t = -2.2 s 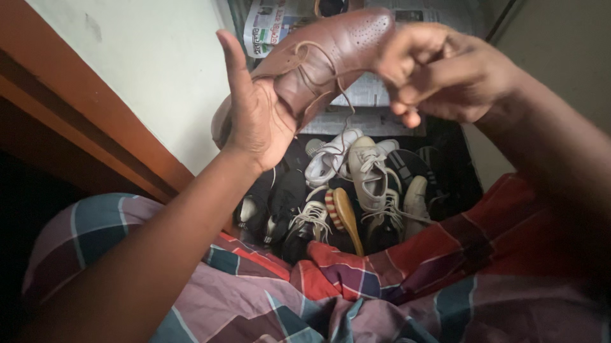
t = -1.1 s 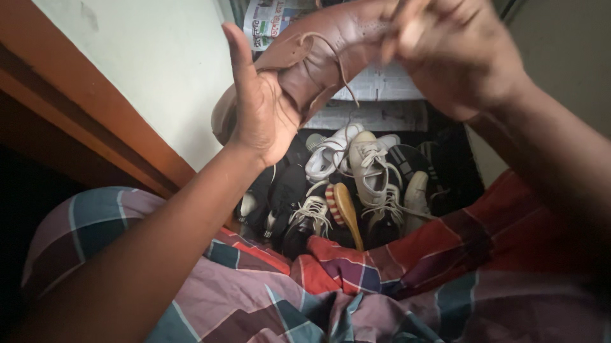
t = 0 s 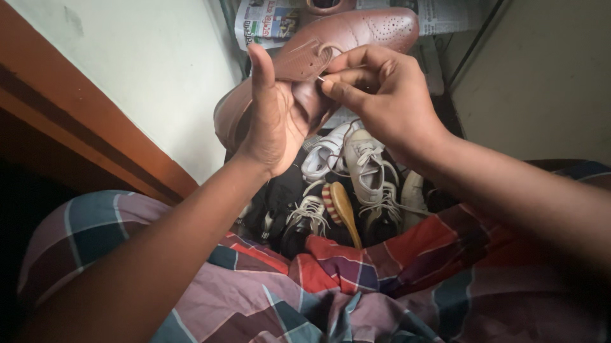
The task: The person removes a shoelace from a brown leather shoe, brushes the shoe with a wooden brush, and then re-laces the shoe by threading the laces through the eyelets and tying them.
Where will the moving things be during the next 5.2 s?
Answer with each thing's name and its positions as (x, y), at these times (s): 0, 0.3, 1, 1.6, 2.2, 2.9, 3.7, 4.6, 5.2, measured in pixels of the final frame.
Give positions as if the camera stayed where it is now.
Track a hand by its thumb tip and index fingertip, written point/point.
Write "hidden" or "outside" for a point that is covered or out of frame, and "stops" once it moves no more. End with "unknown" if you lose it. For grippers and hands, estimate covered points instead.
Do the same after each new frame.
brown leather shoe: (310, 63) (314, 67) (318, 72) (323, 77) (316, 79) (350, 124) (309, 73) (211, 15) (294, 25)
tan shoelace: (329, 67) (333, 67) (337, 72) (339, 76) (328, 84) (359, 97) (340, 65) outside (328, 43)
left hand: (238, 40)/(333, 41) (248, 49)/(339, 46) (262, 60)/(347, 65) (273, 70)/(344, 78) (278, 75)/(347, 74) (319, 110)/(367, 110) (235, 29)/(306, 53) (88, 9)/(182, 1) outside
right hand: (330, 85)/(332, 70) (331, 83)/(347, 59) (337, 85)/(360, 62) (342, 91)/(362, 68) (344, 82)/(329, 76) outside/(413, 26) (345, 83)/(348, 85) (476, 66)/(469, 43) (295, 129)/(297, 87)

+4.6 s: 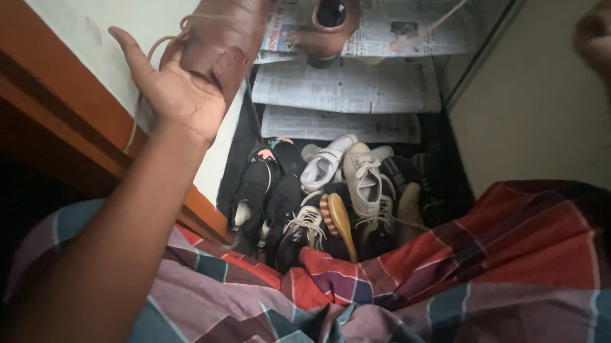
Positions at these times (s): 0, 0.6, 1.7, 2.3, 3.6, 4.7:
brown leather shoe: (221, 36) (298, 49) (240, 32) (254, 33) (316, 57) (316, 63)
tan shoelace: (196, 17) (329, 64) (361, 57) (310, 80) (347, 73) (344, 75)
left hand: (110, 31)/(195, 22) (162, 24)/(274, 8) outside (134, 5)/outside (215, 19)/(321, 22) (231, 27)/(319, 30)
right hand: (467, 88)/(461, 66) (297, 142)/(299, 103) (470, 121)/(474, 128) (501, 6)/(478, 22) (358, 73)/(362, 70) (346, 89)/(359, 83)

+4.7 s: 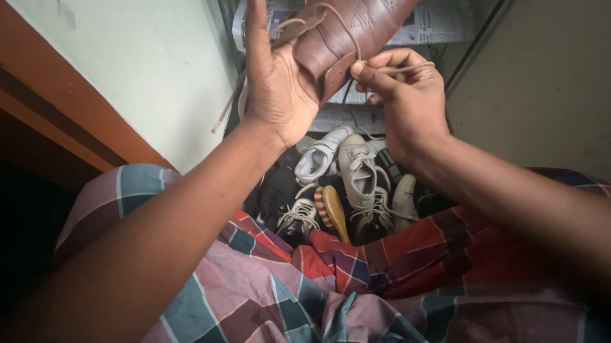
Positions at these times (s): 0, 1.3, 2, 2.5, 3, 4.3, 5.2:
brown leather shoe: (332, 40) (333, 54) (345, 68) (349, 76) (347, 68) (288, 28) (328, 115)
tan shoelace: (358, 55) (356, 66) (369, 76) (375, 75) (371, 84) (315, 47) (349, 123)
left hand: outside/(335, 5) (268, 17)/(349, 16) (318, 53)/(355, 39) (333, 61)/(354, 61) (295, 29)/(371, 38) outside/(280, 4) (241, 88)/(318, 101)
right hand: (360, 70)/(373, 64) (347, 86)/(356, 113) (365, 90)/(374, 82) (360, 112)/(367, 103) (383, 116)/(381, 103) (388, 218)/(396, 212) (375, 124)/(375, 122)

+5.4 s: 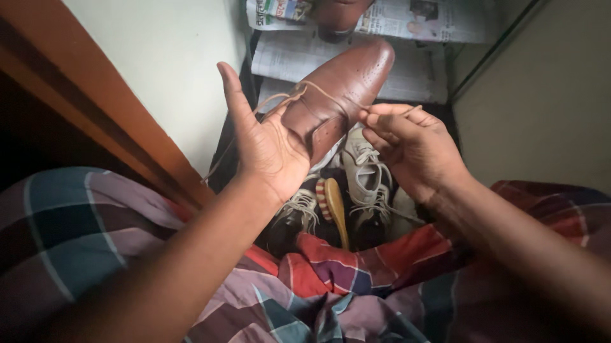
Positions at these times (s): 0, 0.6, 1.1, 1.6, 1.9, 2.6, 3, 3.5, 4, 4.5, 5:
brown leather shoe: (320, 103) (320, 104) (321, 103) (322, 105) (323, 108) (325, 120) (323, 120) (317, 118) (324, 112) (325, 127) (331, 132)
tan shoelace: (342, 105) (345, 114) (347, 113) (348, 114) (349, 116) (350, 123) (345, 123) (330, 110) (332, 110) (338, 121) (350, 121)
left hand: (212, 67)/(310, 82) (206, 70)/(317, 76) (213, 69)/(313, 82) (218, 69)/(316, 86) (225, 70)/(323, 86) (235, 83)/(327, 95) (227, 83)/(315, 100) (225, 81)/(316, 99) (221, 75)/(318, 91) (237, 78)/(353, 92) (286, 90)/(335, 111)
right hand: (381, 116)/(376, 113) (365, 131)/(363, 125) (362, 132)/(363, 127) (357, 137)/(359, 131) (358, 138)/(363, 133) (355, 143)/(378, 142) (343, 146)/(372, 168) (342, 149)/(336, 121) (344, 153)/(348, 140) (357, 166)/(343, 153) (363, 156)/(355, 155)

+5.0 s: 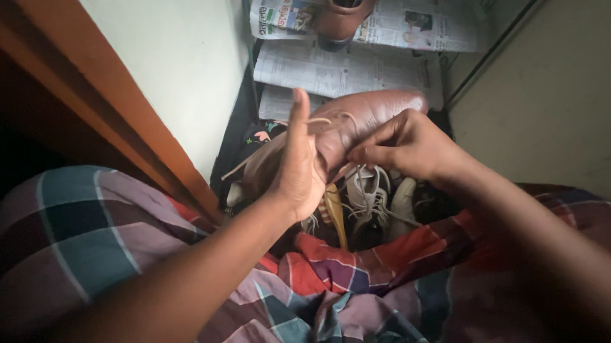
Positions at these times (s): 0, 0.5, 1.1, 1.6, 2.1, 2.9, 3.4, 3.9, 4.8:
brown leather shoe: (332, 135) (341, 152) (341, 161) (347, 181) (352, 146) (325, 109) (329, 110) (328, 114) (332, 124)
tan shoelace: (350, 126) (356, 185) (359, 154) (358, 167) (357, 175) (310, 157) (311, 157) (312, 181) (300, 183)
left hand: (291, 94)/(336, 116) (314, 115)/(367, 132) (328, 133)/(355, 140) (329, 142)/(345, 146) (282, 101)/(350, 129) (222, 81)/(319, 97) (230, 76)/(322, 110) (245, 76)/(332, 113) (254, 89)/(329, 135)
right hand: (363, 159)/(355, 158) (364, 180)/(359, 181) (379, 108)/(385, 117) unknown

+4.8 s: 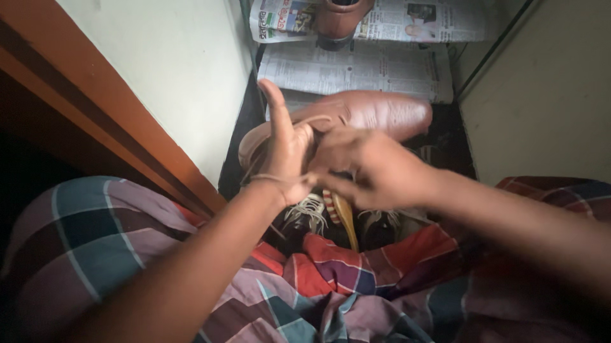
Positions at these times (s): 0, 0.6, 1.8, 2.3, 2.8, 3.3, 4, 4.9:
brown leather shoe: (332, 120) (350, 142) (335, 120) (317, 102) (316, 113) (344, 137) (344, 127) (320, 114)
tan shoelace: (301, 180) (386, 120) (407, 136) (381, 151) (378, 134) (414, 127) (381, 169) (360, 153)
left hand: (254, 89)/(330, 131) (303, 85)/(362, 114) (275, 69)/(355, 107) (241, 51)/(345, 75) (255, 61)/(349, 88) (305, 87)/(351, 112) (281, 74)/(357, 105) (250, 62)/(339, 107)
right hand: (323, 185)/(315, 177) (428, 37)/(427, 60) (548, 5)/outside (477, 38)/(466, 45) (530, 12)/(508, 21) (556, 16)/(535, 18) (421, 55)/(411, 50) outside/(503, 0)

